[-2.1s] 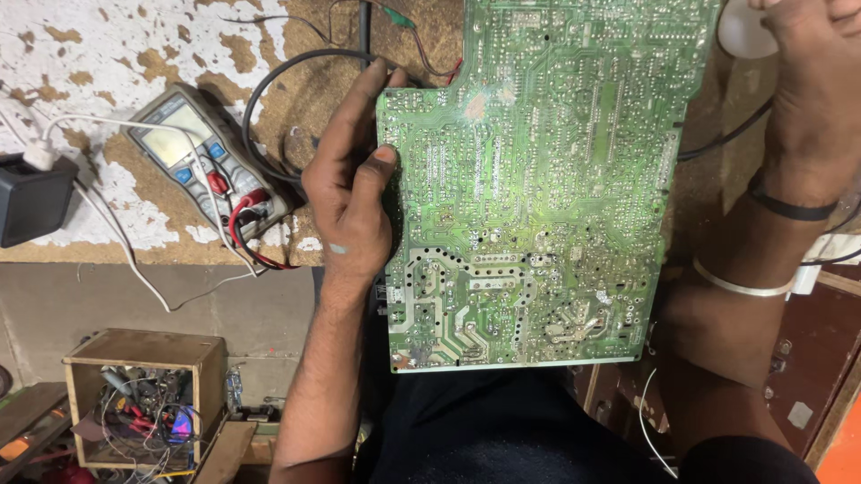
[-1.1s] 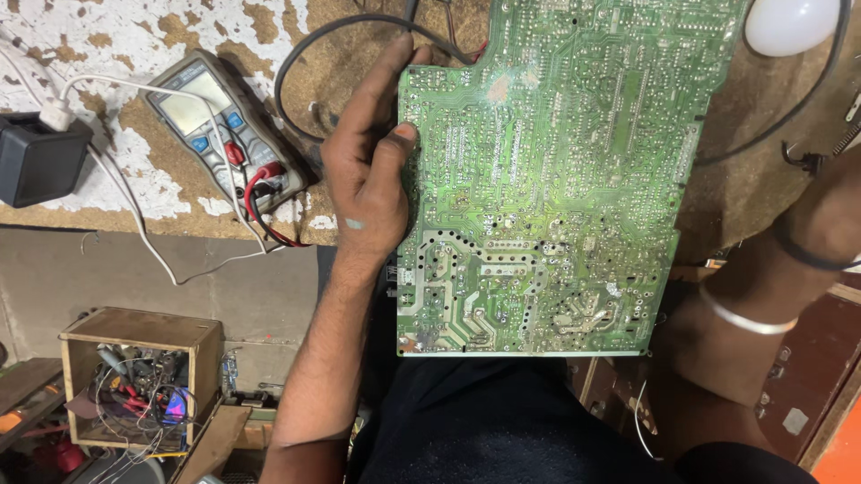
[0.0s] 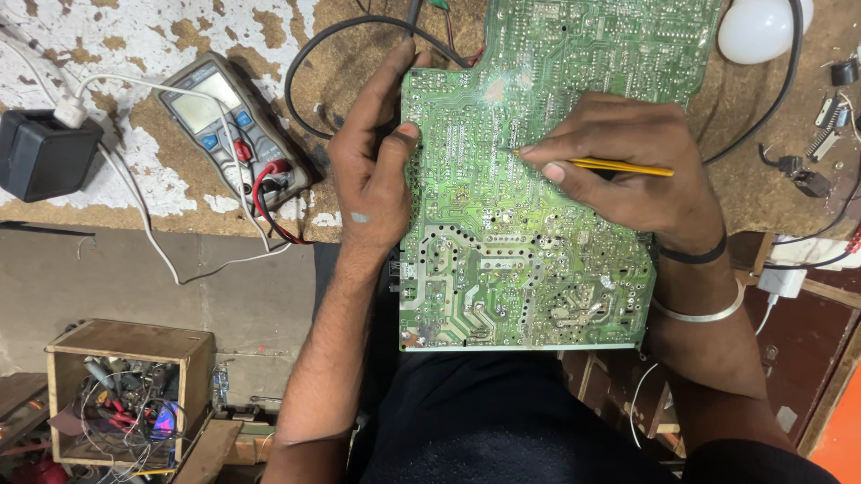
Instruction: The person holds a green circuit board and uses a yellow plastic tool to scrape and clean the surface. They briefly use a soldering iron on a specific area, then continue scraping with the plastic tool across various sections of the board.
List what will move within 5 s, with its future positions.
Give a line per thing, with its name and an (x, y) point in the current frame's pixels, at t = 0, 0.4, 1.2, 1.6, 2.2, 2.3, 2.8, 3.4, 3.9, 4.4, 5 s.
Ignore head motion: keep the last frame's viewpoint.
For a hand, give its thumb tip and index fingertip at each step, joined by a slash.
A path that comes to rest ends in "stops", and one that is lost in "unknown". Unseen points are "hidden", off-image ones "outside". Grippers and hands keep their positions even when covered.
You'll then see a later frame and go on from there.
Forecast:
yellow tweezers: (599, 164) (600, 164) (632, 143) (633, 153) (626, 161) (623, 159) (622, 158) (622, 161) (626, 154) (635, 158) outside
left hand: (411, 130)/(401, 59) (413, 132)/(404, 59) (416, 132)/(406, 61) (419, 134)/(410, 63) (410, 134)/(403, 65) (408, 133)/(401, 63) (412, 132)/(401, 69) (402, 112)/(396, 29) (409, 82)/outside (410, 96)/(405, 7) (404, 98)/(405, 15)
right hand: (538, 172)/(525, 153) (544, 172)/(530, 156) (580, 139)/(576, 119) (573, 158)/(562, 145) (569, 158)/(556, 156) (567, 159)/(554, 157) (566, 162)/(552, 166) (569, 147)/(545, 143) (577, 125)/(551, 121) (574, 141)/(552, 134) outside

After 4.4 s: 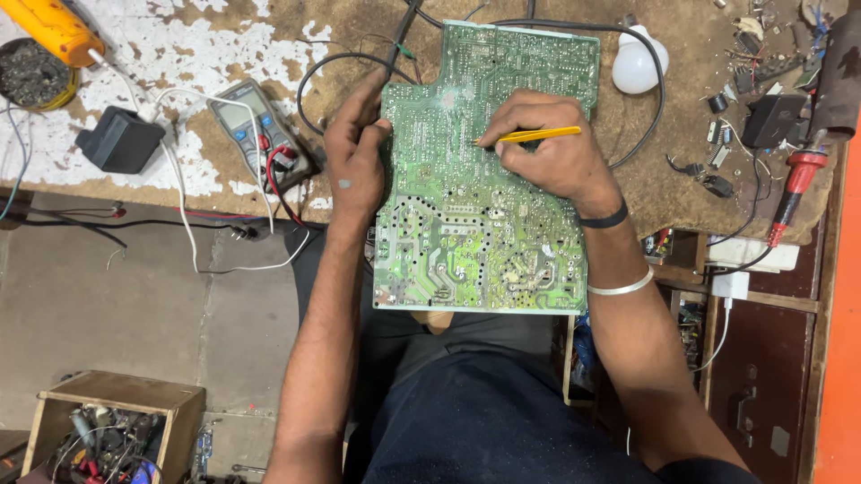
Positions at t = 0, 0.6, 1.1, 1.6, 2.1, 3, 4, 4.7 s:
green circuit board: (488, 169) (491, 173) (479, 181) (477, 177) (469, 177) (487, 165) stops
yellow tweezers: (533, 134) (759, 139) (710, 136) stops
red-handled soldering iron: (806, 161) (806, 161) (806, 161) (812, 193) (770, 283) (599, 136) (569, 131) (564, 130)
left hand: (385, 119)/(381, 59) (382, 125)/(382, 67) (370, 130)/(370, 78) (370, 127)/(365, 73) (364, 131)/(360, 76) (380, 123)/(378, 64) stops
right hand: (506, 148)/(489, 143) (745, 135)/(770, 115) (794, 208)/(823, 210) (786, 196)/(806, 195) (778, 298)/(737, 287) (595, 153)/(608, 131) (580, 156)/(595, 120) (574, 152)/(588, 123)

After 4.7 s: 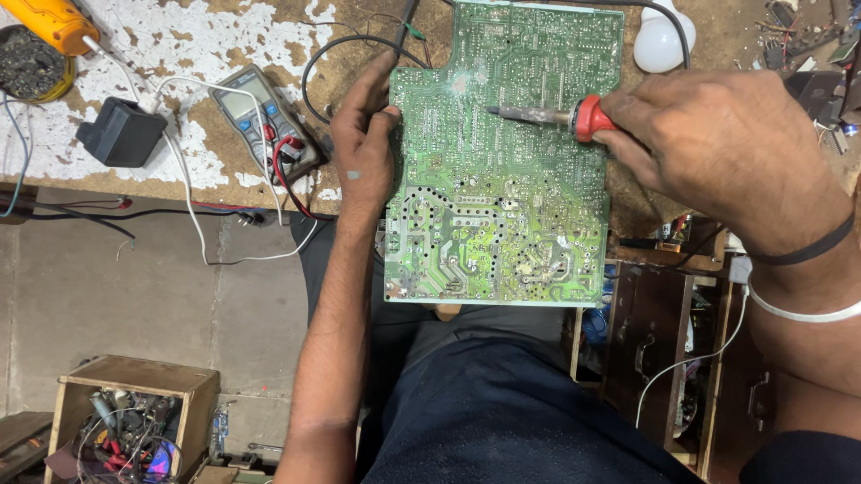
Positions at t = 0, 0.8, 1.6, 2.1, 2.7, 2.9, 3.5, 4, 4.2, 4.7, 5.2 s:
green circuit board: (502, 153) (501, 151) (502, 152) (501, 153) (474, 165) (472, 167) (496, 163) (490, 168) (493, 165) (493, 163) (472, 179)
red-handled soldering iron: (589, 118) (587, 119) (588, 127) (593, 126) (856, 232) (839, 196) (836, 159) stops
left hand: (391, 107)/(388, 43) (389, 100)/(387, 39) (388, 98)/(386, 36) (390, 98)/(388, 37) (367, 111)/(368, 56) (366, 107)/(363, 52) (391, 100)/(382, 46) (381, 114)/(373, 64) (388, 107)/(374, 55) (393, 102)/(377, 46) (362, 127)/(356, 74)
right hand: (597, 141)/(612, 108) (599, 139)/(612, 103) (601, 150)/(617, 113) (599, 151)/(612, 111) (849, 237)/(853, 240) (832, 203)/(837, 199) (677, 124)/(708, 75) (573, 131)/(614, 70) (574, 125)/(618, 60) (579, 117)/(622, 52) (564, 136)/(604, 77)

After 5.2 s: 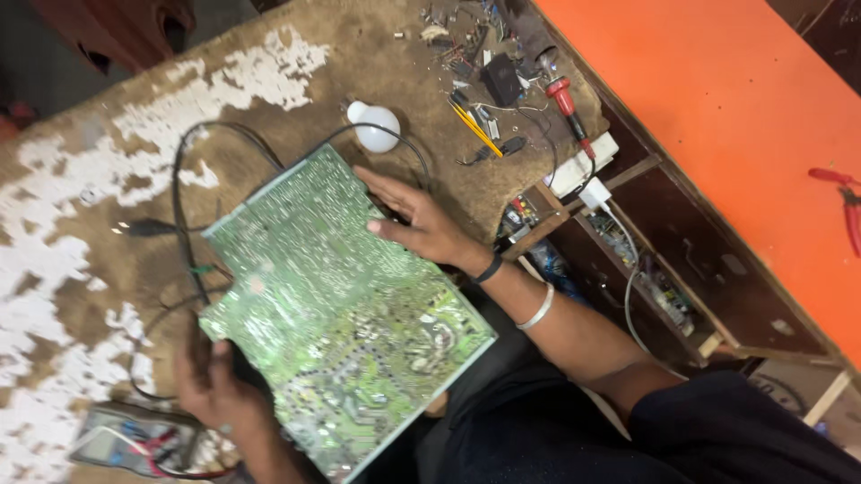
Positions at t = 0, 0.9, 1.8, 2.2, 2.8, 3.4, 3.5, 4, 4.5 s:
green circuit board: (339, 307) (341, 302) (345, 288) (341, 295) (338, 287) (345, 294) (345, 294) (338, 289) (339, 289)
left hand: (226, 345)/(189, 314) (216, 325)/(183, 302) (278, 309)/(261, 283) (284, 312)/(264, 286) stops
right hand: (370, 227)/(362, 166) (362, 218)/(351, 158) (324, 274)/(286, 240) (312, 281)/(276, 245) (322, 266)/(289, 227) (494, 113)/(489, 104) (501, 122)/(500, 113) (498, 121)/(498, 118) (494, 115)/(500, 112)

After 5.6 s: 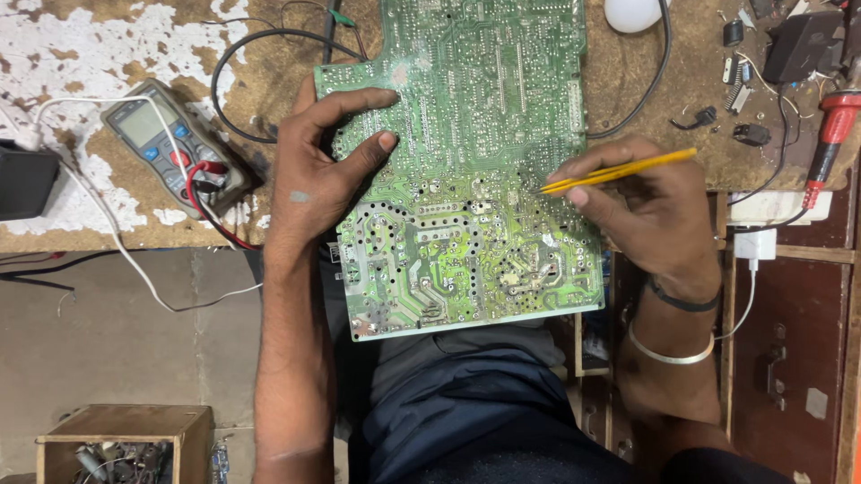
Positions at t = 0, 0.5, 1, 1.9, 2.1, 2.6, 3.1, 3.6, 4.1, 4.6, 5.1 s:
yellow tweezers: (619, 171) (602, 184) (592, 154) (585, 164) (589, 172) (592, 183) (585, 246) (603, 141) (594, 114) (598, 193) (598, 214)
right hand: (567, 192)/(566, 171) (558, 205)/(564, 185) (546, 192)/(547, 170) (531, 203)/(533, 180) (534, 203)/(539, 186) (534, 203)/(534, 193) (530, 221)/(529, 217) (536, 185)/(546, 163) (533, 138)/(530, 128) (541, 189)/(545, 167) (544, 200)/(550, 178)

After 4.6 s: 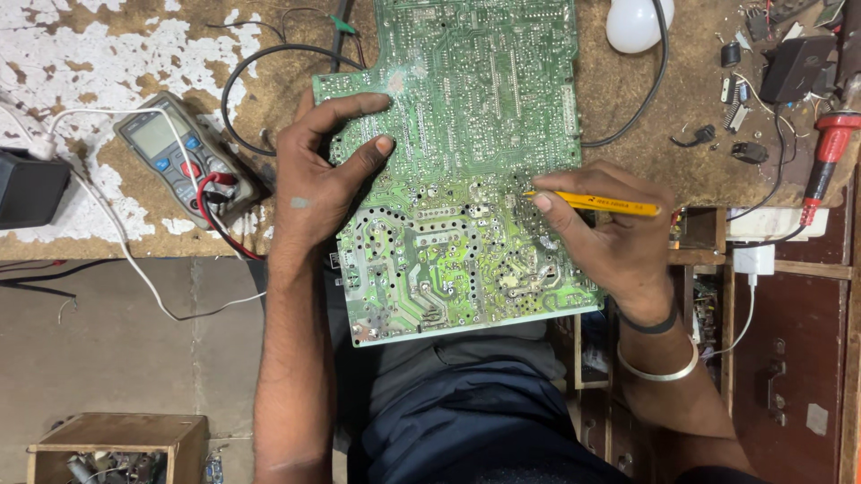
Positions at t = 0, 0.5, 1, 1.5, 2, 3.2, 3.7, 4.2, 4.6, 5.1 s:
yellow tweezers: (592, 202) (594, 222) (586, 237) (585, 234) (526, 146) (532, 103) (493, 67) (481, 48) (494, 50) outside
left hand: (394, 142)/(384, 104) (397, 146)/(385, 104) (394, 148)/(383, 104) (400, 149)/(387, 102) (404, 150)/(391, 102) (395, 137)/(391, 102) (389, 129)/(391, 102) (393, 133)/(393, 103) (398, 142)/(404, 117) (391, 137)/(337, 38)
right hand: (538, 198)/(542, 178) (541, 209)/(546, 188) (538, 232)/(537, 190) (532, 217)/(536, 189) (500, 180)/(513, 155) (492, 115)/(499, 95) (460, 97)/(472, 57) (449, 70)/(467, 8) (467, 77)/(484, 31) outside

